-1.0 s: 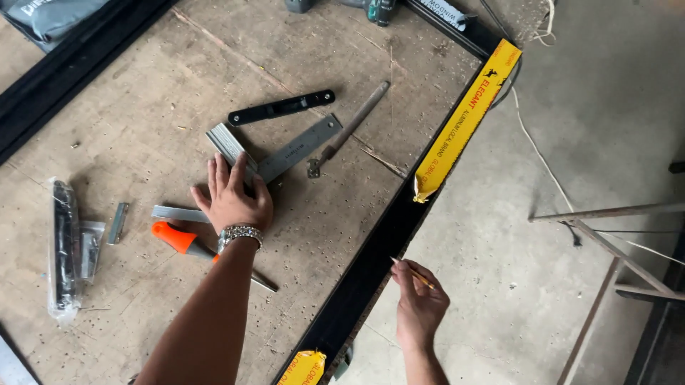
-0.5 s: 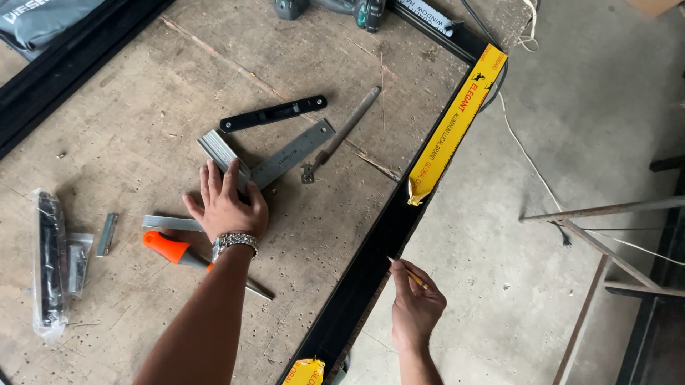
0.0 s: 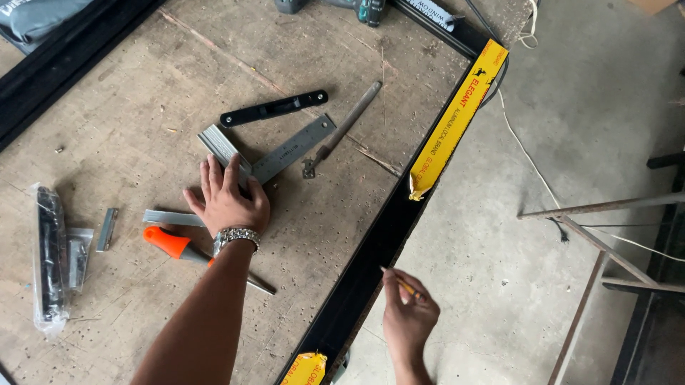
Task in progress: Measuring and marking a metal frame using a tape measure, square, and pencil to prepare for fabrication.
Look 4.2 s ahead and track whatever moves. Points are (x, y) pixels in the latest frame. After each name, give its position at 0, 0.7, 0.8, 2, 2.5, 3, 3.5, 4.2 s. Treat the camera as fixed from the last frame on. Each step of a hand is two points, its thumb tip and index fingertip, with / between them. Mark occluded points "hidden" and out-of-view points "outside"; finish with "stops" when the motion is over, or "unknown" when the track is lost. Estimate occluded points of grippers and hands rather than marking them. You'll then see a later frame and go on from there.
yellow-orange pencil: (405, 286) (391, 301) (404, 279) (354, 367) (389, 305) (361, 341) (408, 269) (476, 231)
right hand: (386, 280)/(389, 274) (374, 292)/(378, 286) (385, 271)/(389, 265) (337, 348)/(342, 343) (367, 300)/(369, 293) (350, 325)/(350, 320) (389, 267)/(388, 263) (450, 237)/(446, 234)

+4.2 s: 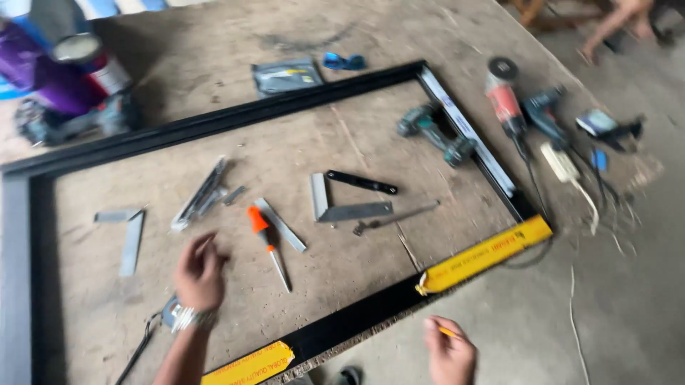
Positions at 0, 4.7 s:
yellow-orange pencil: (448, 333) (450, 236)
left hand: (219, 252)/(220, 236) outside
right hand: (427, 324)/(426, 322) (410, 276)/(409, 278)

